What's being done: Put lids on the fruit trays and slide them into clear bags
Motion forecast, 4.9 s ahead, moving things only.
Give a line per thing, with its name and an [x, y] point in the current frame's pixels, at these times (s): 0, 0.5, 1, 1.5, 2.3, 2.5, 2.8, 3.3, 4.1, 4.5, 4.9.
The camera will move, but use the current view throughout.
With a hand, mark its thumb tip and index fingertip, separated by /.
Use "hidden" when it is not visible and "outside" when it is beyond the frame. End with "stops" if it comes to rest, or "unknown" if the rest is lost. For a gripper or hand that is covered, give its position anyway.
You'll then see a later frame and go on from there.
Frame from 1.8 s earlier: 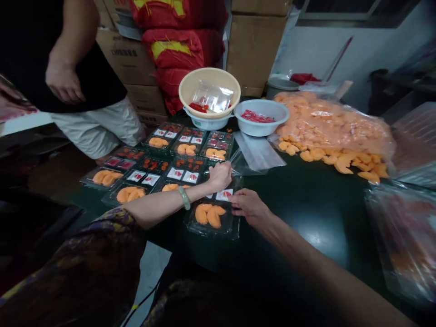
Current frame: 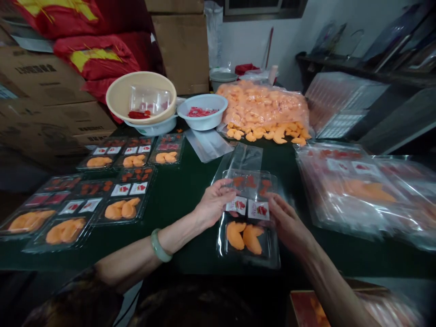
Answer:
clear tray of orange fruit: [248, 220] [241, 210] [240, 208] [241, 210] [259, 232] [275, 234] [279, 240] [271, 260] [265, 260] [273, 272] [273, 270]
clear plastic bag: [242, 161] [242, 161] [242, 161] [242, 161] [242, 161] [240, 169] [242, 168] [242, 167] [230, 171] [248, 171] [244, 171]
clear plastic lid: hidden [237, 212] [238, 212] [239, 212] [259, 231] [275, 233] [279, 238] [271, 258] [266, 260] [275, 272] [275, 269]
left hand: [238, 194]/[233, 184] [230, 188]/[224, 184] unknown
right hand: [264, 203]/[263, 199] [265, 192]/[257, 192] [253, 200]/[259, 195] [252, 196]/[257, 190] [272, 223]/[276, 213] [286, 226]/[291, 216] [291, 230]/[294, 219] [281, 240]/[277, 228] [270, 240]/[267, 211] [280, 250]/[274, 216] [280, 252]/[274, 216]

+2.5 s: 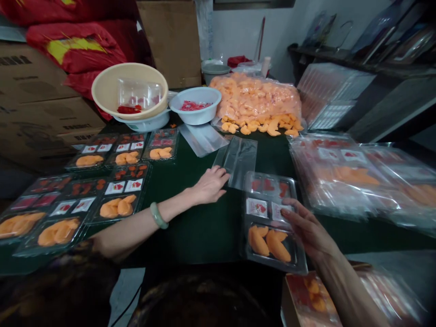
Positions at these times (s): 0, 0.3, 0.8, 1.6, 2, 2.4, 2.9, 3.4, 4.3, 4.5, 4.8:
clear tray of orange fruit: [271, 222] [275, 226] [268, 245] [263, 247] [271, 257] [271, 255] [271, 253] [266, 259] [243, 261] [241, 245] [237, 232]
clear plastic bag: [236, 162] [237, 160] [238, 160] [226, 163] [243, 163] [239, 163] [247, 181] [241, 186] [243, 228] [238, 221] [235, 213]
clear plastic lid: [271, 220] [275, 225] [268, 243] [263, 246] [271, 255] [271, 254] [272, 251] [266, 257] [243, 260] [241, 243] [237, 230]
left hand: [226, 188]/[231, 178] [225, 180]/[229, 176] [226, 180]/[229, 184] [241, 188]/[240, 193] [253, 188]/[250, 192] [252, 188]/[249, 192] [254, 198]/[248, 203] [237, 193]/[229, 199] [214, 247]/[219, 259] [209, 252]/[225, 257] [203, 248]/[223, 240]
right hand: [281, 213]/[285, 203] [286, 216]/[288, 206] [276, 226]/[273, 216] [267, 226]/[263, 201] [276, 235]/[269, 205] [276, 237]/[270, 205] [278, 233]/[274, 202] [281, 239]/[280, 209] [267, 264]/[265, 272] [258, 266]/[267, 281] [254, 164]/[255, 145]

